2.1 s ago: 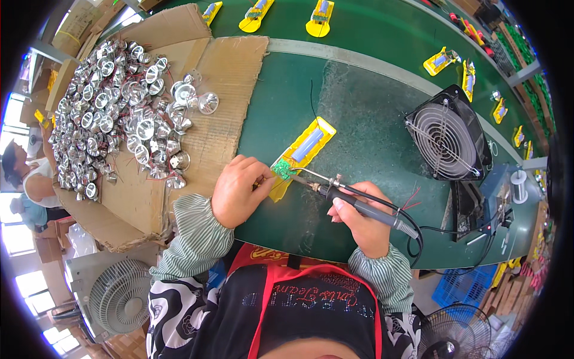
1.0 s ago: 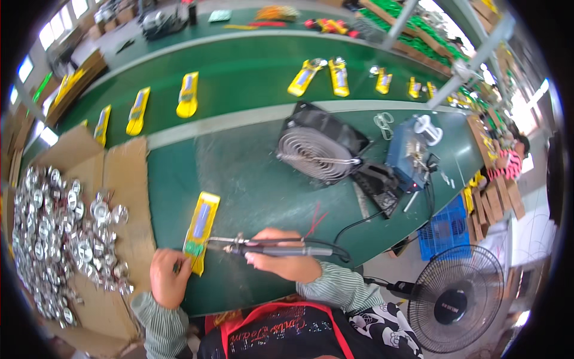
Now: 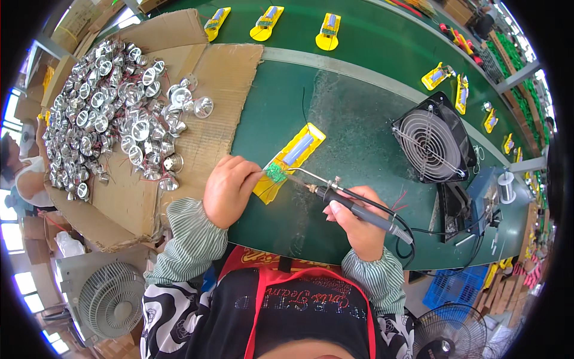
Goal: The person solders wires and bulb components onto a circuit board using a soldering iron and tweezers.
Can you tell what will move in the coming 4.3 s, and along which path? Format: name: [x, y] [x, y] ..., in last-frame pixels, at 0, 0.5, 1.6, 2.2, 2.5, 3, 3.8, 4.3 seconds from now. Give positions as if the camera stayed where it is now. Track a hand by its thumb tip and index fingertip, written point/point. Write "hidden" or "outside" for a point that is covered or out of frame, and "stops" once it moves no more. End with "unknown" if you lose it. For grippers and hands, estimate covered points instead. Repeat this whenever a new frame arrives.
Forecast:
grey soldering iron: [354, 209] [343, 202] [370, 208] [398, 214] [406, 216] [394, 214] [379, 215] [358, 210]
yellow flashlight housing with circuit board: [291, 161] [291, 161] [291, 161] [289, 177] [289, 172] [288, 171] stops
silver reflector bulb with wires: hidden hidden [240, 190] [318, 207] [328, 192] [331, 196] stops
left hand: [255, 175]/[253, 173] [263, 179]/[258, 177] [252, 160]/[264, 148] [273, 180]/[281, 162] [273, 184]/[269, 165] [282, 170]/[280, 165] [283, 179]/[281, 174] [278, 178]/[277, 175]
right hand: [333, 206]/[338, 196] [323, 200]/[326, 191] [356, 206]/[361, 197] [385, 206]/[390, 200] [392, 208]/[396, 201] [376, 209]/[381, 201] [363, 211]/[368, 202] [341, 208]/[345, 199]

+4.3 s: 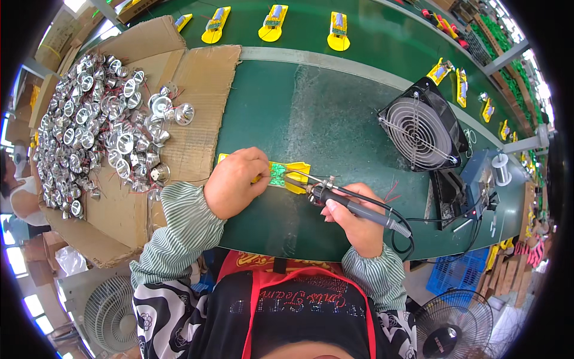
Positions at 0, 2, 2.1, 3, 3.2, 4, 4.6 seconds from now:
grey soldering iron: [348, 206] [386, 203] [382, 202] [391, 197] [385, 197] [387, 194] [390, 201]
yellow flashlight housing with circuit board: [269, 173] [280, 170] [275, 173] [322, 74] [379, 41] [426, 62] [426, 62]
yellow flashlight housing with circuit board: [338, 31] [338, 31] [338, 31] [338, 31] [338, 31] [363, 28] [278, 154]
silver reflector bulb with wires: [317, 197] [317, 197] [317, 197] [356, 84] [407, 52] [439, 55] [439, 55]
left hand: [265, 180]/[263, 176] [264, 175]/[262, 172] [263, 177]/[261, 173] [279, 107]/[270, 88] [352, 63]/[330, 51] [358, 57]/[355, 47] [265, 203]/[276, 183]
right hand: [331, 205]/[334, 195] [366, 199]/[370, 192] [369, 198]/[373, 191] [376, 193]/[379, 185] [371, 191]/[372, 185] [371, 189]/[373, 184] [377, 196]/[381, 190]

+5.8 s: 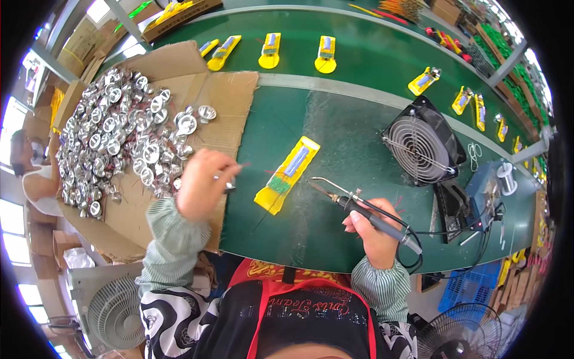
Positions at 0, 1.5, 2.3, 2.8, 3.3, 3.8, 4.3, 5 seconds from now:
grey soldering iron: [368, 216] [348, 210] [343, 208] [339, 208] [347, 207] [372, 208] [390, 213] [381, 211]
yellow flashlight housing with circuit board: [288, 174] [288, 174] [288, 174] [288, 174] [288, 174] [288, 174] [288, 181] [285, 187]
silver reflector bulb with wires: [228, 184] hidden [253, 197] [253, 199] [253, 199] [246, 207] [258, 208] [286, 225]
right hand: [354, 214]/[358, 207] [332, 211]/[336, 203] [324, 207]/[328, 200] [319, 207]/[323, 200] [328, 207]/[332, 199] [356, 204]/[360, 197] [378, 207]/[381, 202] [368, 209]/[373, 199]

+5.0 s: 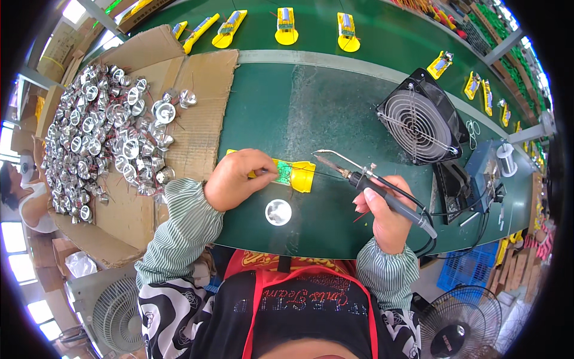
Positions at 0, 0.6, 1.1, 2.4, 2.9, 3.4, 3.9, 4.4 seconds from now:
grey soldering iron: [381, 194] [359, 202] [351, 200] [381, 201] [389, 197] [396, 186] [398, 188] [400, 191]
yellow flashlight housing with circuit board: [274, 171] [273, 169] [274, 170] [278, 170] [303, 92] [420, 40] [423, 54] [423, 54]
yellow flashlight housing with circuit board: [347, 31] [347, 31] [347, 31] [347, 31] [347, 31] [347, 31] [384, 24] [292, 147]
silver reflector bulb with wires: [278, 212] [278, 212] [278, 212] [278, 212] [314, 131] [435, 47] [442, 55] [442, 55]
left hand: [270, 178]/[272, 172] [274, 179]/[272, 175] [269, 178]/[266, 177] [261, 173]/[263, 163] [255, 122]/[256, 100] [407, 52]/[391, 38] [371, 57]/[371, 39] [281, 190]/[296, 163]
right hand: [368, 192]/[373, 181] [341, 200]/[345, 191] [332, 200]/[336, 191] [366, 197]/[369, 189] [373, 192]/[376, 184] [383, 183]/[384, 179] [384, 183]/[388, 177] [389, 185]/[393, 179]

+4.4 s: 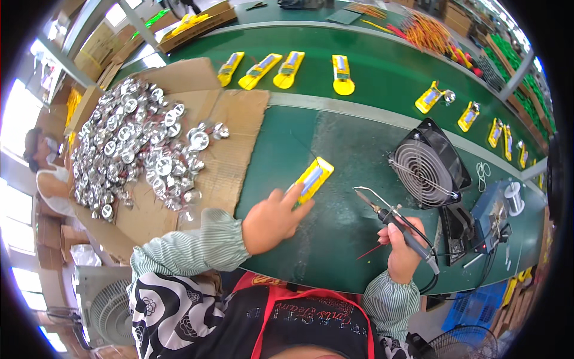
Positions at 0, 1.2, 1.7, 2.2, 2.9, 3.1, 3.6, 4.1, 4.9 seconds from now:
grey soldering iron: [402, 232] [384, 239] [366, 243] [358, 240] [346, 235] [347, 237] [348, 237] [349, 236] [364, 240]
yellow flashlight housing with circuit board: [307, 186] [298, 199] stops
silver reflector bulb with wires: [220, 131] [218, 127] [239, 173] [263, 219] [264, 219] [263, 219] [267, 219] [268, 220] [256, 226]
left hand: [294, 223]/[310, 200] [213, 108]/[213, 113] [271, 211]/[266, 210] [270, 218]/[267, 215] [270, 219]/[268, 216] [272, 219]/[269, 217] [275, 217]/[271, 215] [274, 217]/[271, 215] [257, 223]/[251, 212]
right hand: [391, 226]/[396, 220] [370, 235]/[375, 227] [351, 241]/[357, 232] unknown

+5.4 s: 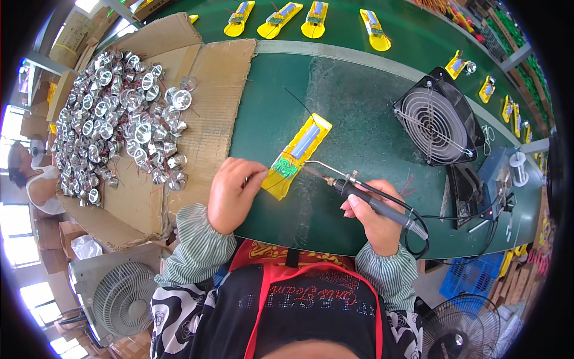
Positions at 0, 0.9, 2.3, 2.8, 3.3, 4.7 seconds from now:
grey soldering iron: [371, 202] [354, 199] [402, 195] [405, 195] [412, 194] [395, 198]
yellow flashlight housing with circuit board: [297, 155] [297, 155] [369, 42] [439, 44] stops
yellow flashlight housing with circuit board: [375, 31] [375, 31] [375, 31] [375, 31] [360, 40] [292, 158]
silver reflector bulb with wires: [246, 183] [263, 183] hidden [425, 67] [435, 65] [435, 65]
left hand: [260, 175]/[258, 170] [274, 179]/[268, 180] [345, 67]/[335, 54] [429, 57]/[419, 47] [369, 69]/[367, 56] [175, 88]/[175, 88]
right hand: [352, 198]/[357, 190] [335, 199]/[337, 190] [389, 190]/[392, 184] [389, 192]/[393, 185] [398, 186]/[402, 181] [381, 192]/[386, 184]

